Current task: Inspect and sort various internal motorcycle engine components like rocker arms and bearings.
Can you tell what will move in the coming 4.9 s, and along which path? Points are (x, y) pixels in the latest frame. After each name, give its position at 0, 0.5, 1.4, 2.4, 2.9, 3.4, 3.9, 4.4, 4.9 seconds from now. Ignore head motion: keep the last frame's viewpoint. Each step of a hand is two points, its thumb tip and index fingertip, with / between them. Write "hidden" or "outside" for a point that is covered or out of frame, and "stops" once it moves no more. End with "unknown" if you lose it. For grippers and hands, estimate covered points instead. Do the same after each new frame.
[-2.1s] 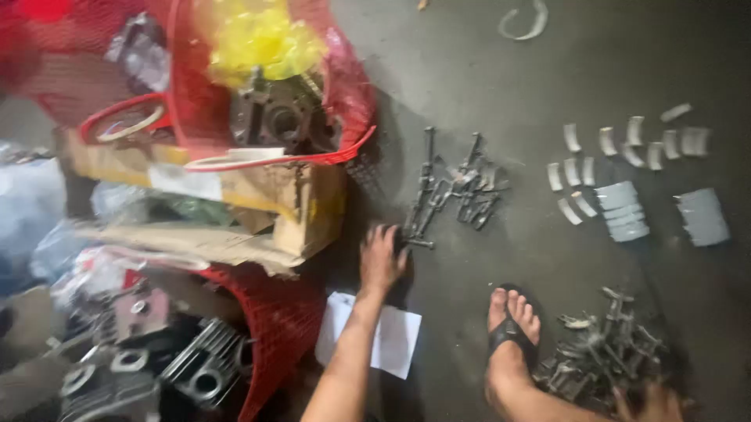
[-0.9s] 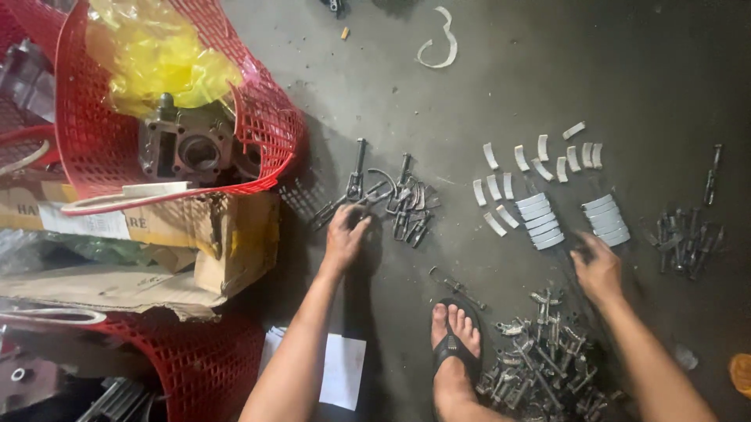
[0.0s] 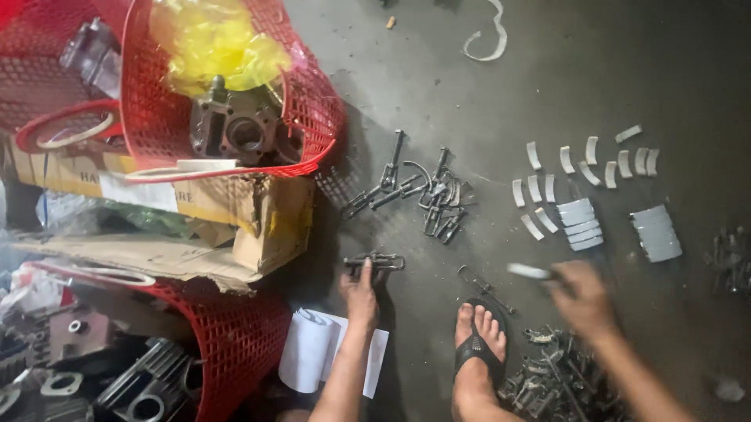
dark U-loop bolt clamp: (375, 261) (387, 262) (389, 261) (384, 262) (387, 263) (388, 264) (393, 263) stops
curved silver metal plate: (529, 271) (415, 270) (412, 265) (404, 265) (400, 267) (406, 267) (411, 267) stops
curved pale lining strip: (532, 226) (532, 226) (532, 226) (430, 266) (409, 266) stops
left hand: (368, 263)/(368, 260) (389, 264)/(386, 256) (391, 266)/(387, 257) (391, 264)/(386, 255) (391, 266)/(388, 257) stops
right hand: (549, 282)/(552, 266) (435, 275)/(437, 257) (436, 269)/(446, 251) (454, 270)/(450, 273) (427, 267)/(423, 275) (419, 262)/(416, 272) (515, 257)/(531, 249) (531, 226)/(547, 218) (472, 243)/(477, 232)

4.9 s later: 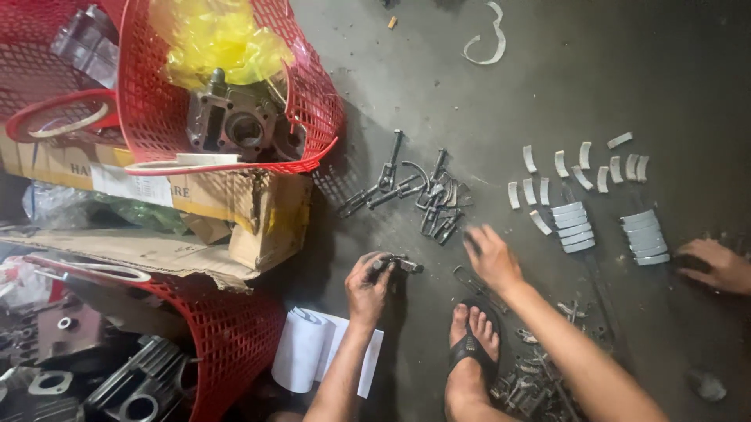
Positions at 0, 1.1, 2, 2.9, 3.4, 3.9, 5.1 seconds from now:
dark U-loop bolt clamp: (388, 263) (386, 263) (387, 262) (393, 260) (403, 262) (422, 273) (426, 294)
curved pale lining strip: (408, 264) (402, 265) hidden hidden (392, 256) (400, 265) (417, 283)
left hand: (390, 266)/(385, 256) (389, 265)/(386, 256) (393, 265)/(391, 255) (390, 269)/(394, 251) (404, 266)/(364, 243) (405, 272)/(391, 256) (414, 299)/(407, 269)
right hand: (464, 244)/(469, 233) (448, 224)/(444, 203) (415, 277)/(417, 256) (405, 270)/(405, 245) (407, 272)/(409, 256) (432, 281)/(435, 272) (428, 278)/(430, 277)

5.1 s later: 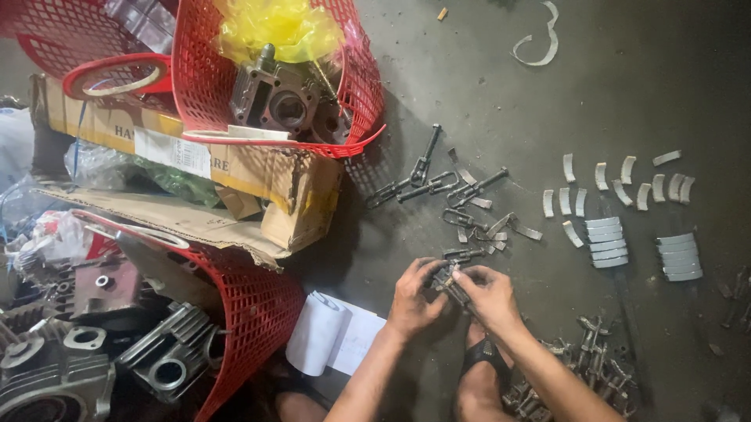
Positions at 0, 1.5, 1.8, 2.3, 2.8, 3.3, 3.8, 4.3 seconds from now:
right hand: (457, 275)/(458, 275) (457, 280)/(458, 277) (456, 281)/(457, 277) (464, 311)/(476, 293) (478, 307)/(482, 303) (475, 309)/(482, 300) (480, 302)/(479, 299) (482, 304)/(477, 316)

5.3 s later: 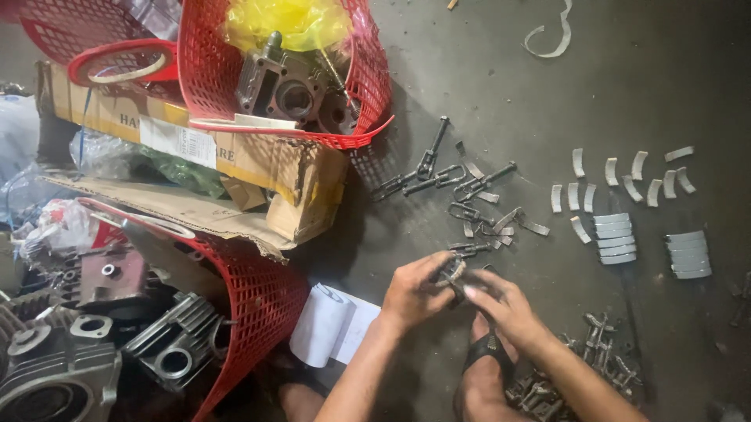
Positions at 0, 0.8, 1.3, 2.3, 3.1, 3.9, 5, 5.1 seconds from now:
dark U-loop bolt clamp: (460, 285) (465, 290) (470, 292) (466, 289) (473, 302) (468, 301) (460, 302) (460, 300)
curved pale lining strip: (458, 272) (465, 279) (466, 280) (456, 272) (469, 284) (456, 291) (438, 287) (438, 284)
left hand: (451, 288)/(451, 254) (459, 298)/(459, 262) (458, 298)/(457, 261) (451, 288)/(449, 253) (457, 304)/(463, 264) (465, 304)/(454, 251) (443, 294)/(448, 255) (439, 292)/(444, 253)
right hand: (470, 291)/(462, 277) (468, 285)/(467, 279) (470, 307)/(472, 274) (489, 302)/(481, 314) (468, 327)/(475, 315) (480, 326)/(487, 305) (492, 289)/(501, 288) (494, 288)/(510, 274)

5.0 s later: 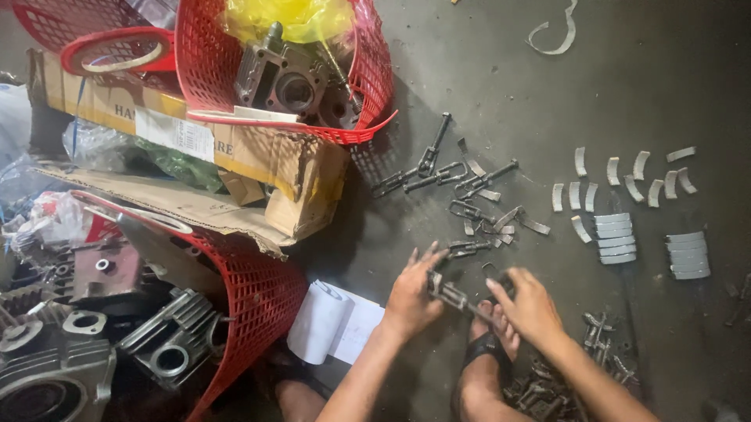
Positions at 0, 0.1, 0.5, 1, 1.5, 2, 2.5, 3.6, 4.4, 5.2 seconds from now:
dark U-loop bolt clamp: (458, 300) (458, 298) (457, 291) (455, 298) (460, 308) (464, 318) (463, 311) (463, 312) (464, 318) (570, 357)
dark U-loop bolt clamp: (496, 277) (497, 278) (518, 278) (497, 308) (507, 302) (513, 298) (516, 307) (502, 323) (506, 334) hidden
curved pale lining strip: (435, 285) (435, 282) (428, 277) (427, 283) (435, 293) (443, 302) (443, 301) (444, 306) (446, 310) (555, 336)
left hand: (441, 292)/(446, 253) (436, 290)/(442, 251) (436, 287)/(434, 259) (441, 303)/(449, 279) (448, 318)/(457, 308) (454, 327)/(461, 321) (452, 326)/(469, 305) (440, 285)/(456, 284) (399, 269)/(459, 264) (403, 253)/(398, 242)
right hand: (489, 287)/(497, 286) (490, 287)/(507, 272) (502, 282)/(510, 266) (467, 305)/(486, 287) (476, 317)/(491, 295) (484, 318)/(489, 309) (485, 313)/(498, 313) (491, 322)/(490, 310) (485, 340)/(488, 324) (573, 370)/(589, 364)

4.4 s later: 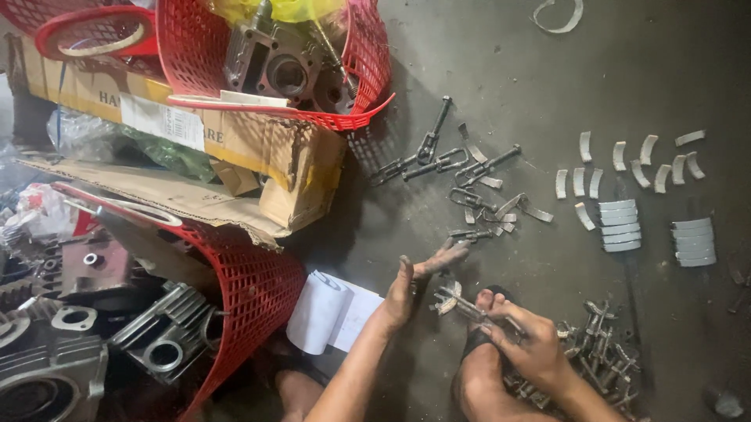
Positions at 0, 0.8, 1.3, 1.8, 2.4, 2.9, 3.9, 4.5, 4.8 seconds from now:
dark U-loop bolt clamp: (467, 308) (573, 344) hidden hidden hidden hidden hidden hidden hidden
dark U-loop bolt clamp: (510, 325) hidden hidden hidden (511, 258) stops
curved pale lining strip: (449, 300) (558, 323) hidden hidden hidden hidden hidden hidden hidden
dark U-loop bolt clamp: (435, 129) (435, 129) (435, 129) (435, 129) (450, 139) (403, 183) (389, 243) (400, 251) (411, 252)
dark U-loop bolt clamp: (434, 164) (434, 164) (446, 154) (432, 191) (430, 210) stops
curved silver metal plate: (622, 246) (622, 246) (622, 246) (622, 246) (622, 246) (622, 246) (430, 254) stops
left hand: (401, 261)/(463, 254) (405, 243)/(399, 232) (425, 167)/(428, 148) (423, 202)/(420, 191) (434, 159)/(434, 140) (410, 196)/(402, 184) (394, 246)/(389, 240) (404, 256)/(399, 247) (411, 259)/(406, 250)
right hand: (488, 330)/(492, 314) (575, 357)/(591, 351) (604, 391)/(603, 386) (560, 375)/(572, 369) (569, 242)/(580, 236) (636, 252)/(649, 238) (452, 268)/(458, 250) (439, 267)/(444, 253) (438, 268)/(443, 251)

